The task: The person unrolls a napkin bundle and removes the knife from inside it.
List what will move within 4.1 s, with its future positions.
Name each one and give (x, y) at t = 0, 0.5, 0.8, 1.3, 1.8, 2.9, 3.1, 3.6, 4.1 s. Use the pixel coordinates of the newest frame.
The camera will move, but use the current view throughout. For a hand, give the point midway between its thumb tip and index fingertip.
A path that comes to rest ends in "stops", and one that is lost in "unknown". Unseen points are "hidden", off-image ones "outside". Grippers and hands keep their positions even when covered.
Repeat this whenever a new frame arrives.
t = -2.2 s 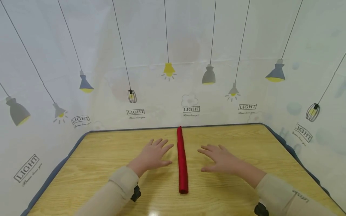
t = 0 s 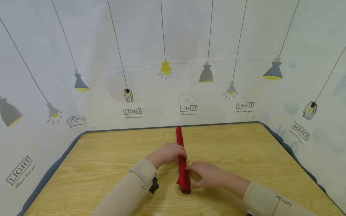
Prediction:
red cloth napkin: (182, 163) (183, 165) (183, 169) (185, 172) (188, 175) (183, 174) stops
left hand: (183, 159) (182, 160) (182, 164) (183, 171) (188, 173) (183, 172) (180, 173) (179, 173) (176, 175)
right hand: (188, 174) (195, 178) (200, 181) (198, 178) (192, 176) stops

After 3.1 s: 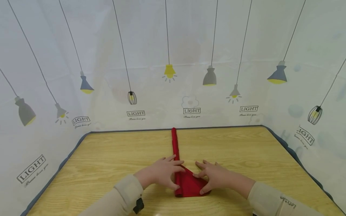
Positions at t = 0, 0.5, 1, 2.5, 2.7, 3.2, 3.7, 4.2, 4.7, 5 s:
left hand: (183, 175) (181, 176) (179, 178) (172, 180) (172, 180) (172, 180) (169, 180) stops
right hand: (195, 180) (194, 180) (195, 180) (196, 180) (197, 180) (201, 181) (204, 181) (207, 182) (210, 182) (211, 183)

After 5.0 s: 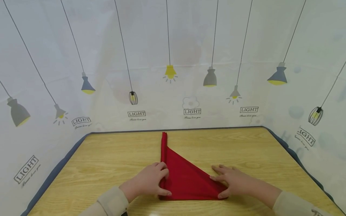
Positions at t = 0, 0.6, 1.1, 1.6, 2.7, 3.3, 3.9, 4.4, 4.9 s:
left hand: (169, 183) (167, 179) (167, 179) (165, 181) (162, 179) (163, 182) (159, 180) stops
right hand: (211, 183) (215, 183) (218, 183) (220, 184) (223, 184) (225, 183) (226, 183) (229, 183) (232, 184)

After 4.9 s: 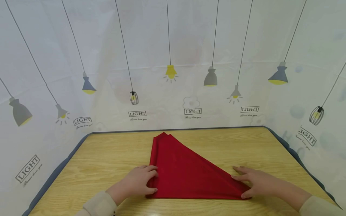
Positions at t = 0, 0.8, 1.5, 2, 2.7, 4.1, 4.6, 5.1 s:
left hand: (159, 180) (155, 178) (155, 178) (153, 177) (152, 178) (152, 179) (150, 178) (148, 176)
right hand: (233, 184) (235, 183) (238, 184) (240, 183) (243, 184) (249, 184) (250, 184) (252, 182)

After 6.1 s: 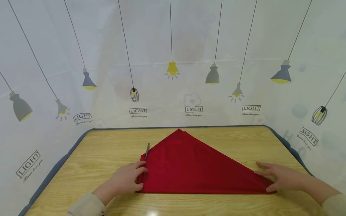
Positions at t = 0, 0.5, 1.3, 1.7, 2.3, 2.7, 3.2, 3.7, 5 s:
iridescent table knife: (147, 153) (143, 154) (142, 155) (139, 156) (137, 164) (137, 164) (135, 165) (132, 166) (128, 166)
left hand: (147, 174) (148, 175) (145, 176) (145, 177) (140, 176) (141, 177) (137, 175) (134, 176) (129, 176)

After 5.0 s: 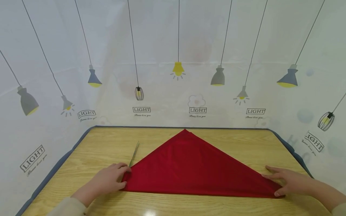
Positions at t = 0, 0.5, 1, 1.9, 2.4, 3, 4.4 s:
left hand: (132, 174) (129, 174) (129, 177) (115, 174) (113, 174) (124, 164) (134, 159)

